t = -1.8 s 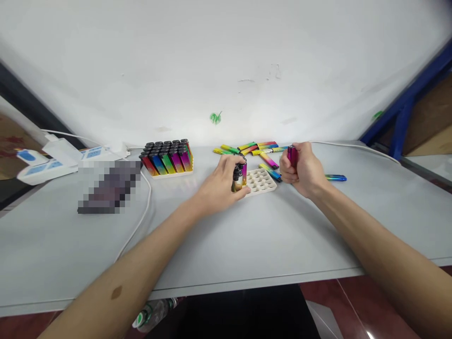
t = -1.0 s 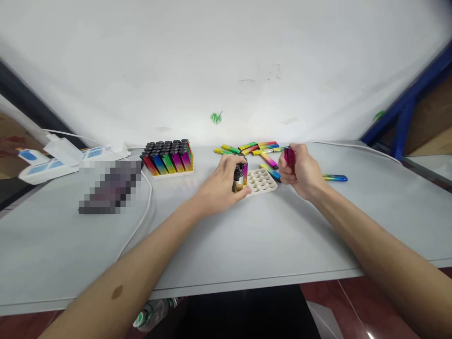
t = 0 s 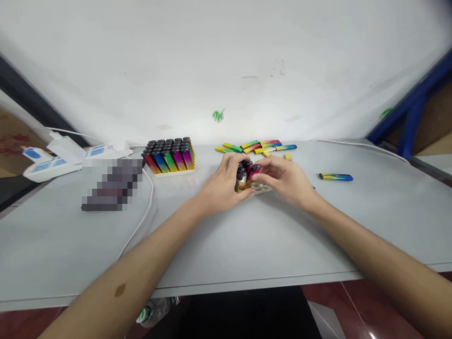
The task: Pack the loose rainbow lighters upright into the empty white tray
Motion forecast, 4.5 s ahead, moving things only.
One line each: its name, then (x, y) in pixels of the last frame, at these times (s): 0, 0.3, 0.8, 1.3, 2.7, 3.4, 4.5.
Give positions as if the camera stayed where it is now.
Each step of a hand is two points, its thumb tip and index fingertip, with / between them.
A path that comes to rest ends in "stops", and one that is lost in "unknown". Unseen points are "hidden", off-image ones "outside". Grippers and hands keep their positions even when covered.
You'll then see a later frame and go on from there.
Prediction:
blue rainbow lighter: (274, 170) (274, 170) (274, 170) (274, 170) (285, 151) (279, 165) hidden
left hand: (252, 191)/(250, 161) (259, 191)/(254, 157) (254, 184)/(256, 165) (251, 174)/(253, 174) (254, 176)/(253, 172) (254, 176)/(253, 172) (255, 181)/(253, 171)
right hand: (252, 177)/(253, 170) (253, 175)/(257, 163) (260, 170)/(251, 164) (290, 159)/(293, 165) (280, 145)/(277, 148) (277, 152)/(282, 178) unknown

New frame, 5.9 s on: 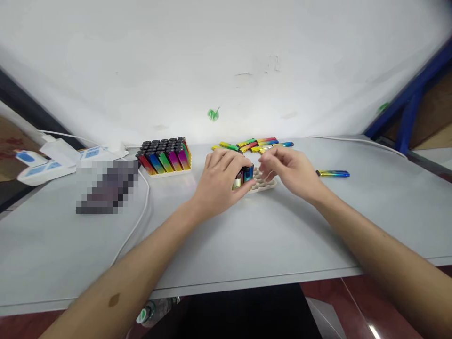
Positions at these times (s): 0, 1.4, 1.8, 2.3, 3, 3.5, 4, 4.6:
white lighter tray: (254, 182) (254, 182) (254, 182) (253, 181) (266, 196) stops
blue rainbow lighter: hidden (276, 152) (285, 153) (283, 159) (281, 161) (266, 167) (263, 167) (266, 170)
left hand: (252, 180)/(251, 170) (246, 173)/(248, 175) (249, 177)/(249, 175) (251, 183)/(230, 145) (263, 207)/(253, 173) (263, 207)/(252, 177) (262, 208)/(249, 177) (262, 209)/(255, 168)
right hand: (261, 156)/(263, 165) (275, 151)/(275, 147) (280, 138)/(274, 148) (279, 143)/(287, 166) (277, 144)/(280, 171) (261, 159)/(263, 165) (259, 166)/(264, 167) (264, 172)/(267, 168)

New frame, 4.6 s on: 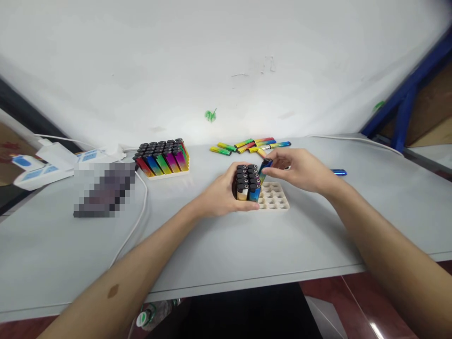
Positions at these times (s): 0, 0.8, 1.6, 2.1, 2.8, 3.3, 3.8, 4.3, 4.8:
red rainbow lighter: hidden (288, 157) (284, 153) (281, 149) (287, 158) (286, 158) (270, 156) (260, 169) (259, 172)
right hand: (262, 172)/(265, 168) (283, 163)/(292, 160) (282, 140)/(275, 144) (272, 146)/(276, 143) (281, 140)/(287, 161) (278, 143)/(284, 163) (270, 149)/(268, 162) (262, 166)/(263, 165) (259, 170)/(265, 165)

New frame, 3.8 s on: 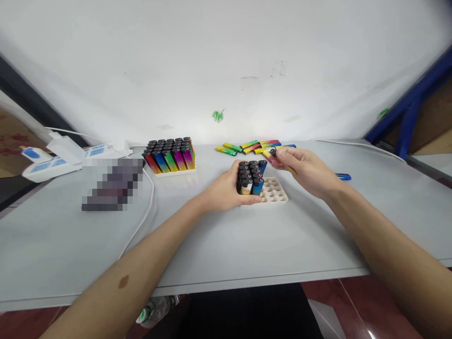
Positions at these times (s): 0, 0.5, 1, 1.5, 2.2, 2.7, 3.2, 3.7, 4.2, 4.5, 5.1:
red rainbow lighter: (276, 157) (266, 170) stops
blue rainbow lighter: (340, 176) (340, 176) (340, 176) (312, 171) (289, 166) (295, 152) (292, 156) (289, 160) (287, 162) (288, 160) (280, 166)
right hand: (277, 150)/(274, 163) (268, 167)/(269, 166) (266, 170)/(270, 166) (304, 155)/(312, 159) (286, 161)/(291, 160) (293, 155)/(294, 153) unknown

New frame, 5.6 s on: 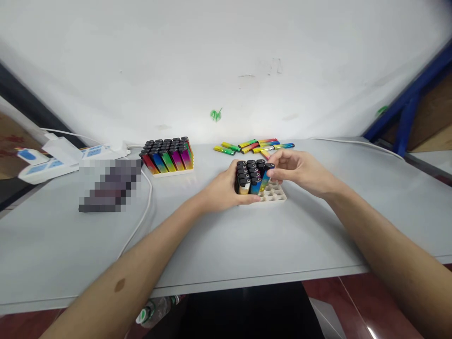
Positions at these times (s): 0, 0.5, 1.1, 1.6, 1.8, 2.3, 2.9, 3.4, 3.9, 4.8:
magenta rainbow lighter: (271, 157) (271, 157) (271, 157) (273, 158) (288, 156) (292, 157) (288, 160) (287, 163) (283, 167) (266, 182)
right hand: (268, 174)/(271, 168) (266, 178)/(268, 168) (274, 153)/(276, 158) (277, 163)/(282, 162) (287, 144)/(290, 147) (287, 142)/(292, 164) (284, 146)/(288, 169) (282, 151)/(286, 170) (278, 154)/(279, 166) (270, 182)/(274, 176)

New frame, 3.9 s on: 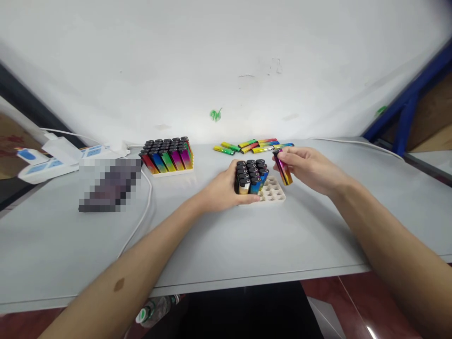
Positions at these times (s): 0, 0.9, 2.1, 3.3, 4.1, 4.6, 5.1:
magenta rainbow lighter: (282, 167) (265, 182) stops
blue rainbow lighter: (283, 146) (283, 146) (283, 146) (291, 152) (301, 149) (300, 153) (296, 157)
right hand: (277, 154)/(278, 166) (269, 182)/(273, 176) (266, 151)/(270, 141) (292, 160)/(292, 151) (287, 147)/(282, 142) (288, 140)/(288, 165) (281, 153)/(288, 169)

